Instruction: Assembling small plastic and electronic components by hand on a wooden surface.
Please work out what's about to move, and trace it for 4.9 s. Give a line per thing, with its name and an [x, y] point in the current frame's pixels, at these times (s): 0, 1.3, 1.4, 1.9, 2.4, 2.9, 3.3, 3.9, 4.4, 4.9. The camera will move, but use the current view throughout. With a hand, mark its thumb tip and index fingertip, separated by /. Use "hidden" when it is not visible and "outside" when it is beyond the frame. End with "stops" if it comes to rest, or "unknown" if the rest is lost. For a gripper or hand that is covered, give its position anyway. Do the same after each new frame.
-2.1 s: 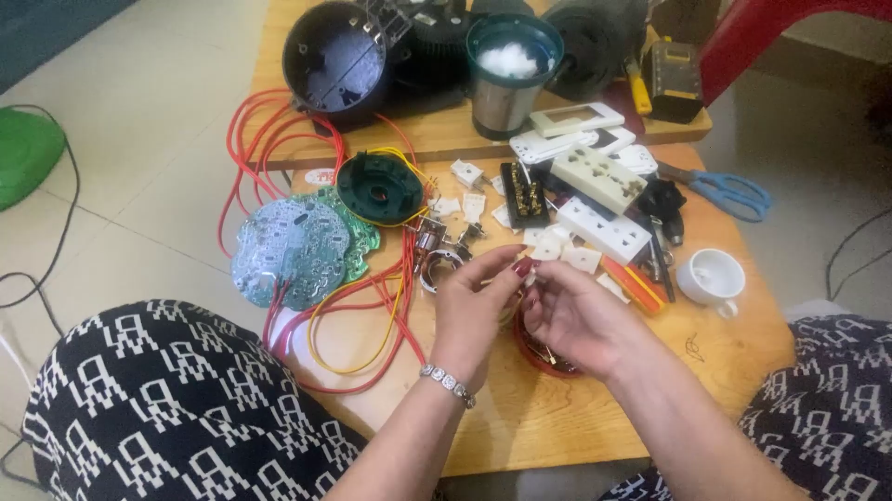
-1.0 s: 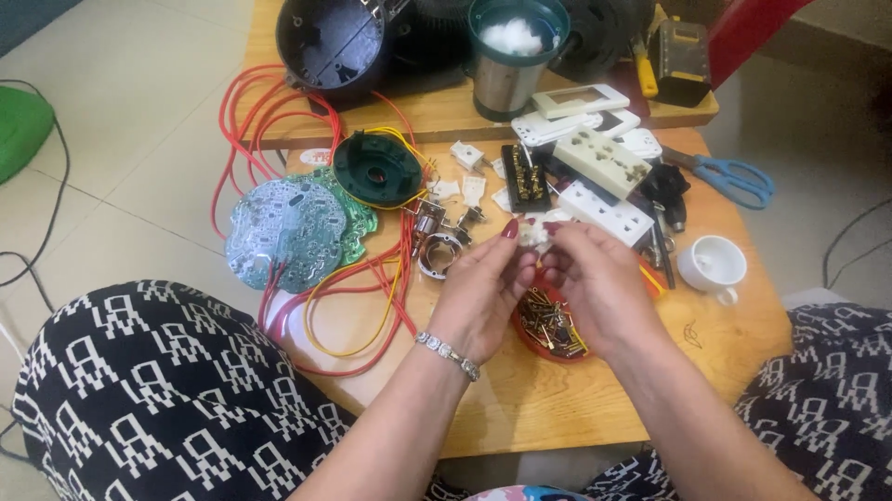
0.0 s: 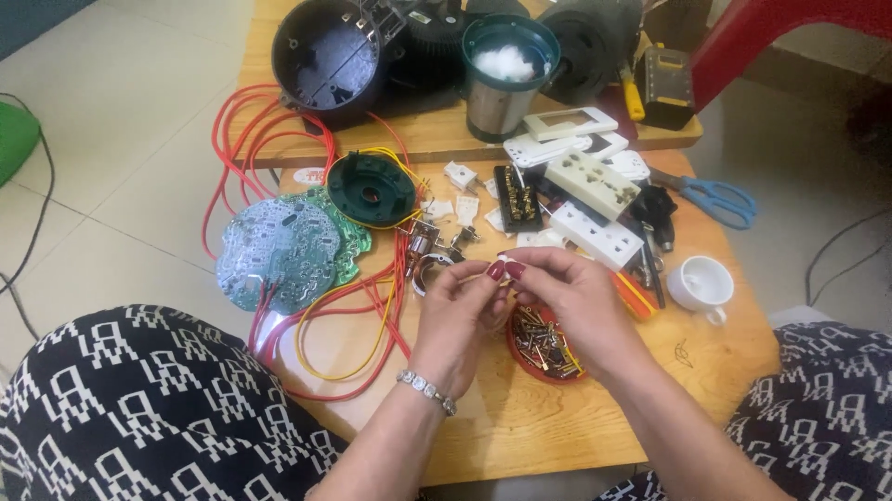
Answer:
small white cotton wad: [506, 263] [509, 266] [513, 264] [513, 261] [512, 285] [507, 268] [513, 269] [510, 273] [517, 276] [523, 273]
left hand: [497, 273]/[487, 267] [495, 276]/[501, 261] [496, 277]/[506, 266] [498, 265]/[506, 259] [501, 268]/[501, 253] [499, 262]/[496, 252] [498, 261]/[495, 253] [501, 256]/[502, 254] [515, 256]/[510, 255] [517, 263]/[514, 256]
right hand: [513, 270]/[506, 254] [523, 267]/[513, 262] [527, 270]/[524, 254] [525, 275]/[521, 270] [524, 273]/[516, 275] [515, 280]/[509, 263] [514, 279]/[509, 263] [522, 273]/[514, 257] [523, 266]/[514, 258] [534, 265]/[526, 264]

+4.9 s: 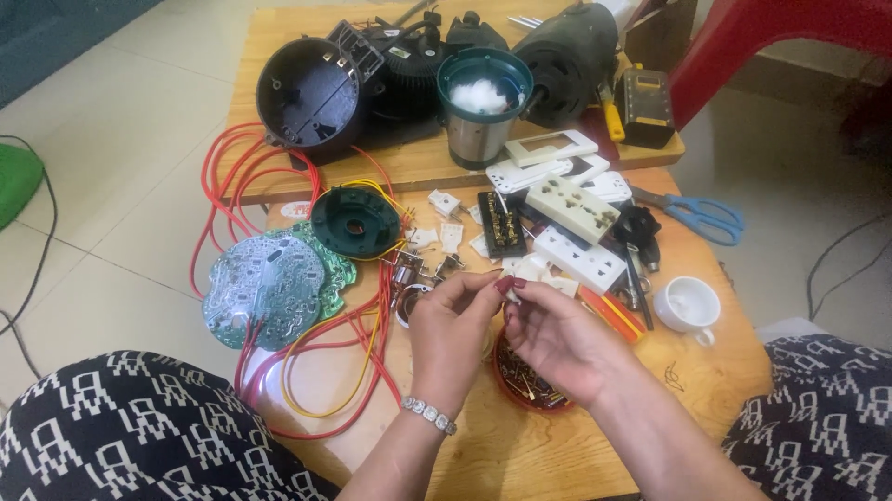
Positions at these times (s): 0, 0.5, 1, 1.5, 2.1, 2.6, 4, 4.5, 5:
left hand: [504, 287]/[501, 280] [499, 282]/[498, 285] [497, 282]/[494, 279] [509, 286]/[490, 266] [488, 287]/[492, 272] [486, 286]/[490, 278] [494, 284]/[491, 272] [493, 291]/[492, 281] [478, 282]/[473, 272]
right hand: [522, 287]/[514, 286] [521, 282]/[513, 291] [516, 287]/[508, 284] [512, 284]/[509, 278] [522, 281]/[510, 265] [511, 296]/[502, 276] [506, 296]/[501, 281] [506, 300]/[501, 284] [514, 290]/[512, 287]

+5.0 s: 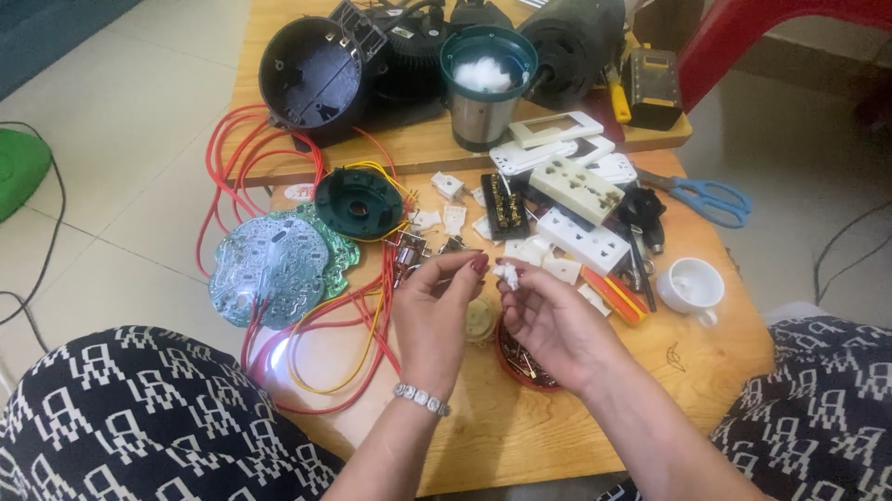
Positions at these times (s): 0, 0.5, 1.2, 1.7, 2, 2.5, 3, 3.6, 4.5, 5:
small white cotton wad: [506, 274] [506, 284] [505, 285] [524, 287] [520, 288] [520, 290] [515, 295] [514, 295] [497, 277] [497, 275]
small cream plastic gear: hidden [471, 309] [471, 309] [471, 309] [471, 309] [471, 309] [470, 307] [475, 307] [478, 283] [484, 276]
left hand: [481, 265]/[476, 255] [388, 287]/[385, 269] [405, 341]/[398, 301] [441, 320]/[435, 291] [475, 332]/[460, 295] [475, 326]/[469, 299] [477, 323]/[467, 295] [472, 325]/[468, 305] [485, 298]/[473, 276] [485, 293]/[478, 263]
right hand: [517, 274]/[515, 271] [517, 280]/[500, 274] [500, 292]/[497, 285] [520, 301]/[515, 280] [518, 305]/[518, 282] [516, 305]/[520, 285] [511, 311]/[509, 293] [509, 311]/[505, 294] [506, 288]/[498, 267] [507, 289]/[501, 271]

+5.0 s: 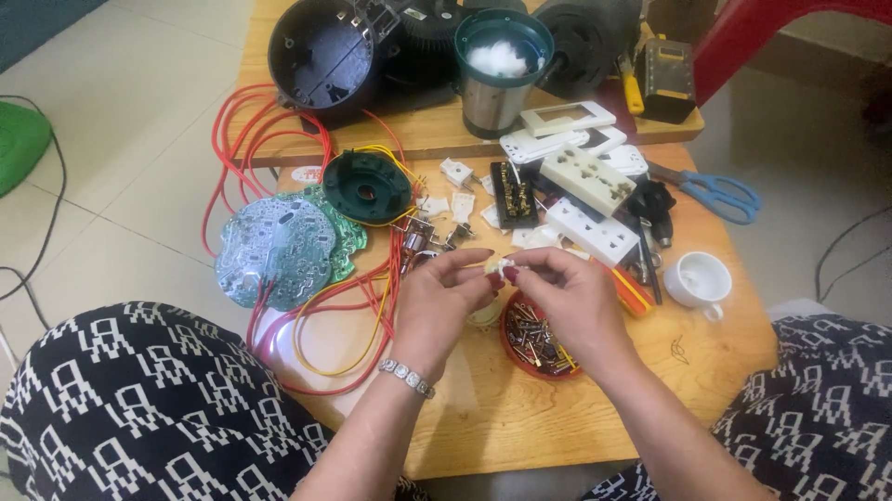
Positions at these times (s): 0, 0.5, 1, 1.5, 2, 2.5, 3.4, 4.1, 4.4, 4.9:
left hand: [493, 284]/[486, 254] [495, 280]/[494, 257] [502, 284]/[496, 267] [497, 278]/[494, 261] [499, 279]/[498, 262] [505, 274]/[501, 251] [502, 277]/[495, 273] [506, 263]/[500, 267] [507, 272]/[501, 273] [482, 273]/[482, 279]
right hand: [515, 280]/[509, 262] [519, 274]/[512, 263] [521, 273]/[509, 259] [519, 277]/[514, 263] [525, 275]/[521, 264] [526, 269]/[512, 249] [516, 292]/[513, 281] [521, 272]/[515, 259] [518, 286]/[516, 276] [516, 286]/[506, 273]

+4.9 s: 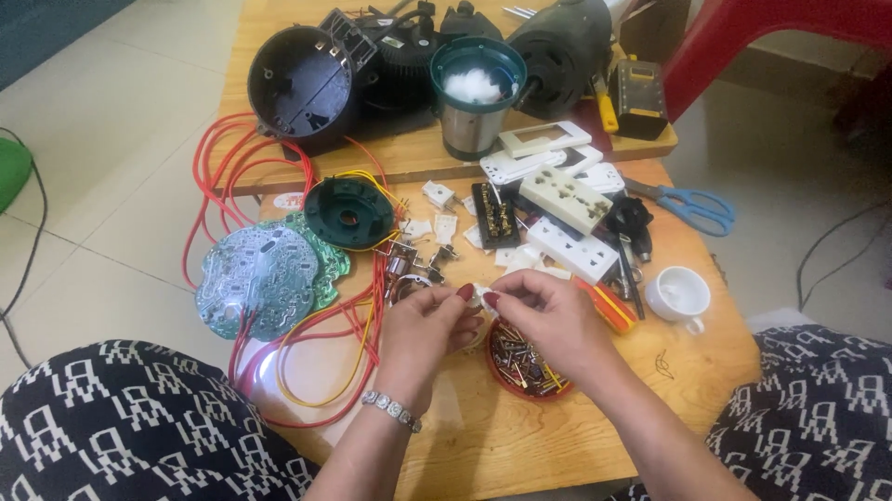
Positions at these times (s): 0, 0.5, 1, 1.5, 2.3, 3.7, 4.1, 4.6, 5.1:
small white cotton wad: [485, 296] [487, 289] [491, 292] [498, 299] [489, 283] [501, 294] [499, 302] [506, 292] [492, 289]
small cream plastic gear: [474, 296] [481, 294] [486, 290] [492, 285] [481, 282] [490, 294] [492, 288] [487, 295] hidden
left hand: [465, 295]/[466, 300] [475, 297]/[476, 297] [480, 290]/[479, 293] [491, 295]/[490, 294] [481, 297]/[477, 286] [483, 298]/[482, 291] [482, 293]/[483, 291] [484, 290]/[481, 285] [480, 297]/[484, 275]
right hand: [499, 307]/[489, 294] [495, 300]/[493, 292] [501, 300]/[494, 285] [504, 298]/[494, 286] [500, 294]/[499, 285] [505, 307]/[492, 287] [506, 301]/[501, 280] [501, 302]/[503, 285] [497, 299]/[497, 291]

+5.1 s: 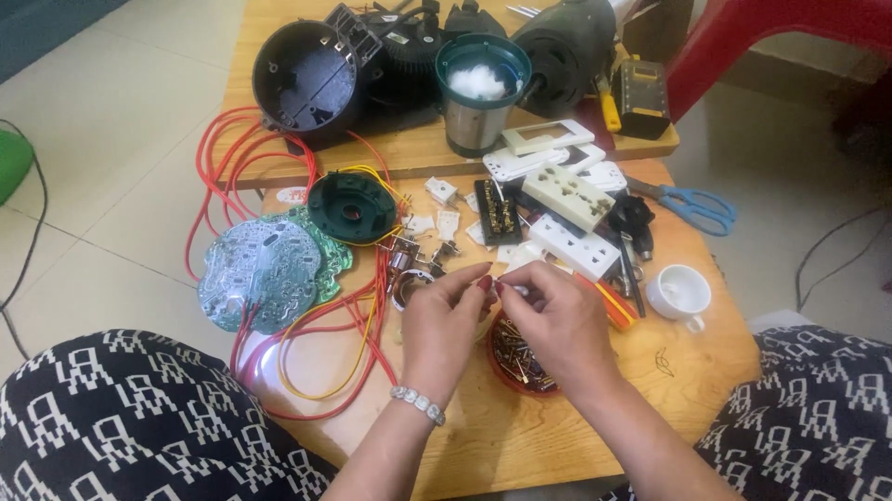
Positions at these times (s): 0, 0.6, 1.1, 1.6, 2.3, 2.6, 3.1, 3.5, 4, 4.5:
small white cotton wad: [496, 284] [507, 288] [509, 290] [507, 288] [503, 295] [504, 281] [515, 290] [504, 282] [504, 288] [504, 294]
left hand: [485, 291]/[489, 270] [482, 279]/[492, 262] [491, 280]/[504, 259] [491, 282]/[497, 257] [485, 286]/[488, 283] [492, 291]/[496, 281] [497, 300]/[513, 274] [487, 291]/[498, 267] [482, 288]/[498, 269] [491, 284]/[494, 275]
right hand: [502, 294]/[501, 285] [506, 291]/[501, 284] [517, 282]/[508, 288] [513, 277]/[512, 286] [497, 297]/[492, 292] [511, 294]/[510, 297] [513, 283]/[509, 291] [513, 285]/[504, 280] [502, 298]/[495, 295] [509, 285]/[504, 298]

